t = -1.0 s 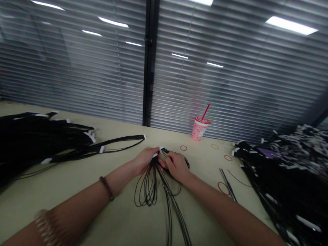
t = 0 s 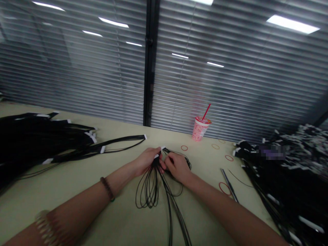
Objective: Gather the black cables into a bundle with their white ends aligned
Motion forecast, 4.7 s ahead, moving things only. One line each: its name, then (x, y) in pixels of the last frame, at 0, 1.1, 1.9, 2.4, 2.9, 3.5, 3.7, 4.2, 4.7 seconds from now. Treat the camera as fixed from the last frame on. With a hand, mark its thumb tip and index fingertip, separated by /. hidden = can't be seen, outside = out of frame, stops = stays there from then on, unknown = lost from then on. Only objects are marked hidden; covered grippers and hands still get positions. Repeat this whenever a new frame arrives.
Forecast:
left hand: (163, 149)/(163, 158) (167, 153)/(166, 163) (166, 151)/(168, 163) (161, 146)/(160, 155) (161, 146)/(160, 156) (161, 146)/(161, 154) (162, 146)/(162, 154) (161, 147)/(161, 156) (163, 148)/(161, 159)
right hand: (166, 157)/(167, 163) (168, 156)/(165, 163) (168, 155)/(167, 161) (174, 154)/(174, 153) (187, 141)/(185, 143) (164, 168)/(167, 172) (167, 162)/(167, 165) (222, 116)/(219, 116) (188, 132)/(188, 136)

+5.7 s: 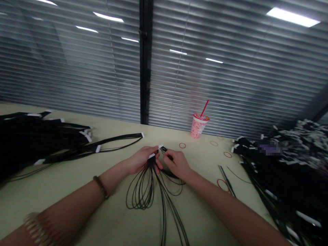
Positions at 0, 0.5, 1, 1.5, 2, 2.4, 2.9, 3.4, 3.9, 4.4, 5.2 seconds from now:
right hand: (165, 157)/(165, 162) (164, 158)/(165, 162) (165, 156)/(164, 158) (166, 155)/(165, 158) (181, 143)/(180, 142) (157, 165)/(158, 168) (161, 158)/(163, 166) (164, 166)/(157, 165) (159, 165)/(160, 173) (162, 166)/(161, 169) (206, 121)/(203, 120)

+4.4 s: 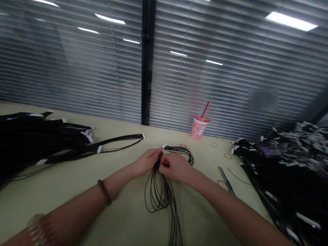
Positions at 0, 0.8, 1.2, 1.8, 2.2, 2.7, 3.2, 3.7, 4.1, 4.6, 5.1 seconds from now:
looped black cable bundle with white ends: (158, 174) (155, 169) (153, 169) (153, 169) (153, 169) stops
right hand: (163, 167)/(162, 169) (207, 122)/(204, 122) (164, 158)/(164, 164) (165, 158)/(165, 163) (165, 159)/(166, 164) (166, 156)/(164, 160) (167, 158)/(166, 162) (168, 158)/(168, 164) (166, 156)/(165, 160) (166, 158)/(165, 162) (166, 159)/(165, 163)

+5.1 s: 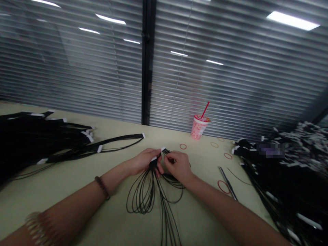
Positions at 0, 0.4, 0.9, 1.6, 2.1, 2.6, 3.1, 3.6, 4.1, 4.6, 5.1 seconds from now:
left hand: (163, 150)/(162, 161) (164, 151)/(163, 161) (164, 153)/(164, 165) (162, 147)/(160, 156) (160, 146)/(159, 155) (160, 146)/(159, 155) (161, 146)/(159, 155) (162, 147)/(161, 156) (163, 148)/(163, 156) (161, 146)/(161, 155) (162, 149)/(159, 158)
right hand: (166, 158)/(165, 162) (166, 157)/(166, 162) (166, 158)/(166, 162) (177, 152)/(181, 149) (172, 155)/(176, 152) (179, 150)/(179, 149) (159, 164)/(166, 168) (162, 165)/(163, 167) (168, 158)/(165, 157) (204, 121)/(203, 119) (191, 129)/(189, 129)

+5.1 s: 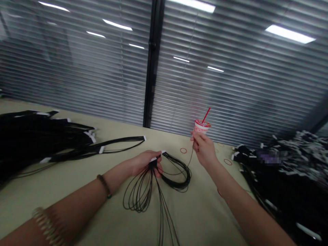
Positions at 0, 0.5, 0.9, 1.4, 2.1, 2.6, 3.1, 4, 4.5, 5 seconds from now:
looped black cable bundle with white ends: (154, 172) (152, 174) (152, 174) (152, 174) (153, 176) (153, 176) (153, 176) (152, 180) (153, 176) (153, 176)
left hand: (164, 152)/(160, 161) (162, 155)/(160, 163) (161, 154)/(160, 163) (162, 154)/(160, 163) (165, 155)/(163, 166) (165, 155)/(161, 165) (165, 156)/(161, 166) (165, 158)/(162, 172) (164, 154)/(162, 165) (164, 154)/(161, 165)
right hand: (193, 134)/(190, 133) (168, 163)/(170, 168) (168, 163)/(169, 169) (168, 163)/(168, 168) (165, 164)/(166, 165) (165, 163)/(166, 165) (165, 164)/(165, 166) (165, 165)/(164, 165) (166, 161)/(170, 163) (167, 164)/(170, 172)

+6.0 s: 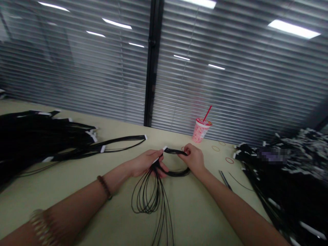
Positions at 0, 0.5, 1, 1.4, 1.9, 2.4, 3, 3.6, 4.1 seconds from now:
right hand: (180, 153)/(184, 152) (162, 167)/(163, 170) (162, 166)/(160, 168) (162, 169)/(158, 169) (159, 171)/(158, 170) (161, 169)/(161, 171) (162, 168)/(164, 173) (192, 143)/(191, 144) (204, 138)/(204, 140)

